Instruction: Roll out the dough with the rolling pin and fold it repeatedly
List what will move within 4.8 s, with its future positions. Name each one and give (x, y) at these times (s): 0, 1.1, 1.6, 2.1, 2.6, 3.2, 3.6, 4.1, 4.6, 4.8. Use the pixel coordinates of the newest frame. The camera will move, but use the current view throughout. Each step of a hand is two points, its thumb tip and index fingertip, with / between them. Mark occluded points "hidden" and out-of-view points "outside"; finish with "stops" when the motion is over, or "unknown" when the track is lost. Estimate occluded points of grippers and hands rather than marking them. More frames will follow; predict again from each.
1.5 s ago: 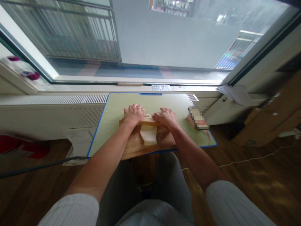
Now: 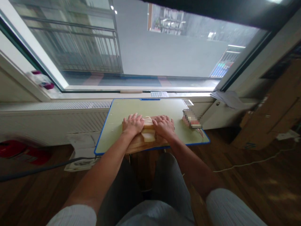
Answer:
left hand: (143, 119)/(142, 116) (143, 113)/(142, 112) (143, 123)/(141, 120) (141, 128)/(139, 123) (138, 121)/(138, 118) (139, 121)/(138, 118) (142, 131)/(141, 124) (142, 129)/(141, 124) (142, 122)/(141, 119) (141, 119)/(140, 117)
right hand: (153, 120)/(155, 119) (155, 115)/(157, 112) (154, 125)/(156, 121) (153, 125)/(154, 121) (149, 117)/(151, 117) (149, 117)/(151, 116) (155, 129)/(157, 124) (156, 129)/(158, 122) (154, 122)/(155, 120) (153, 118)/(154, 120)

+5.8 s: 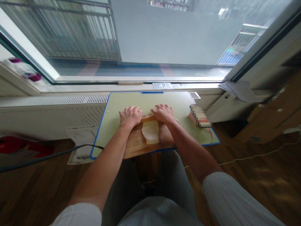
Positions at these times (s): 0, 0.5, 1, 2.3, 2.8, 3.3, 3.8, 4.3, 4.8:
wooden rolling pin: (147, 119) (150, 124) (151, 121) (151, 120) (147, 124) (142, 121) (143, 122) (150, 124) (154, 117)
left hand: (140, 110)/(140, 110) (143, 119)/(142, 116) (144, 113)/(143, 110) (144, 114)/(143, 110) (144, 128)/(139, 120) (140, 124)/(136, 117) (142, 125)/(140, 119) (144, 121)/(143, 117) (150, 106)/(149, 106)
right hand: (153, 109)/(155, 108) (156, 120)/(157, 117) (157, 116)/(159, 116) (158, 118)/(159, 115) (155, 118)/(158, 113) (145, 106)/(146, 105) (146, 109)/(147, 110) (159, 124)/(160, 119) (162, 115)/(162, 115)

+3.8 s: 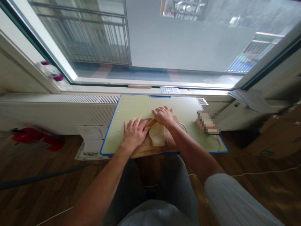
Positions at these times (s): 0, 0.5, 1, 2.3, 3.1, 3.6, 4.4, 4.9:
wooden rolling pin: (150, 124) (157, 127) (161, 120) (155, 130) (157, 135) (156, 131) (156, 134) (156, 131)
left hand: (149, 127)/(148, 121) (151, 123)/(150, 119) (158, 110)/(156, 109) (149, 131)/(145, 129) (147, 130)/(148, 124) (148, 124)/(147, 118) (147, 130)/(148, 124) (149, 122)/(148, 115)
right hand: (154, 112)/(154, 113) (166, 127)/(167, 123) (169, 119)/(168, 119) (166, 133)/(167, 126) (168, 129)/(167, 125) (166, 122)/(166, 117) (167, 128)/(166, 120) (164, 121)/(166, 115)

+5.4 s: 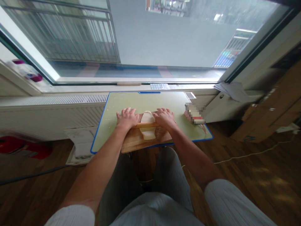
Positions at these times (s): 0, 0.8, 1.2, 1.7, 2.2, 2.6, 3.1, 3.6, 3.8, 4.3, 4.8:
left hand: (137, 114)/(136, 110) (137, 116)/(137, 112) (134, 107)/(134, 108) (135, 108)/(136, 108) (136, 112)/(137, 112) (137, 117)/(138, 114) (137, 112)/(138, 112) (136, 104)/(136, 105) (137, 105)/(136, 105) (138, 111)/(137, 110) (138, 119)/(137, 114)
right hand: (154, 113)/(156, 110) (154, 115)/(157, 110) (153, 109)/(157, 106) (153, 110)/(158, 106) (153, 111)/(159, 109) (155, 116)/(157, 114) (153, 112)/(158, 110) (153, 107)/(157, 105) (153, 107)/(157, 105) (153, 111)/(158, 108) (156, 119)/(158, 113)

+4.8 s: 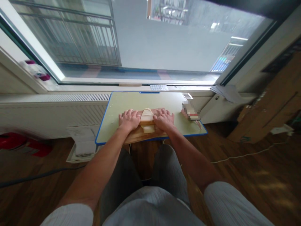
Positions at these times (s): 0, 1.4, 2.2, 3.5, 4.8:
wooden rolling pin: (147, 123) (146, 118) (148, 122) (147, 118) (146, 113)
left hand: (139, 115)/(138, 112) (137, 105)/(137, 106) (141, 121)/(139, 114) (141, 111)/(140, 110) (141, 104)/(140, 104)
right hand: (155, 115)/(157, 110) (153, 108)/(156, 106) (155, 116)/(158, 114) (154, 111)/(156, 112) (151, 105)/(153, 103)

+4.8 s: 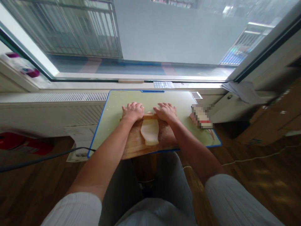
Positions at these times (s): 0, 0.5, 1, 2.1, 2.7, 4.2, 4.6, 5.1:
wooden rolling pin: (149, 117) (150, 120) (150, 124) (149, 117) (152, 126) stops
left hand: (143, 107)/(142, 106) (143, 111)/(143, 110) (144, 118)/(143, 116) (144, 107)/(143, 107) (144, 125)/(143, 117) (140, 128)/(141, 122) (142, 129)/(141, 121) (143, 119)/(144, 113)
right hand: (155, 107)/(157, 105) (156, 112)/(158, 110) (156, 122)/(158, 119) (155, 109)/(157, 108) (160, 128)/(161, 119) (160, 128)/(162, 122) (159, 128)/(161, 121) (160, 120)/(160, 117)

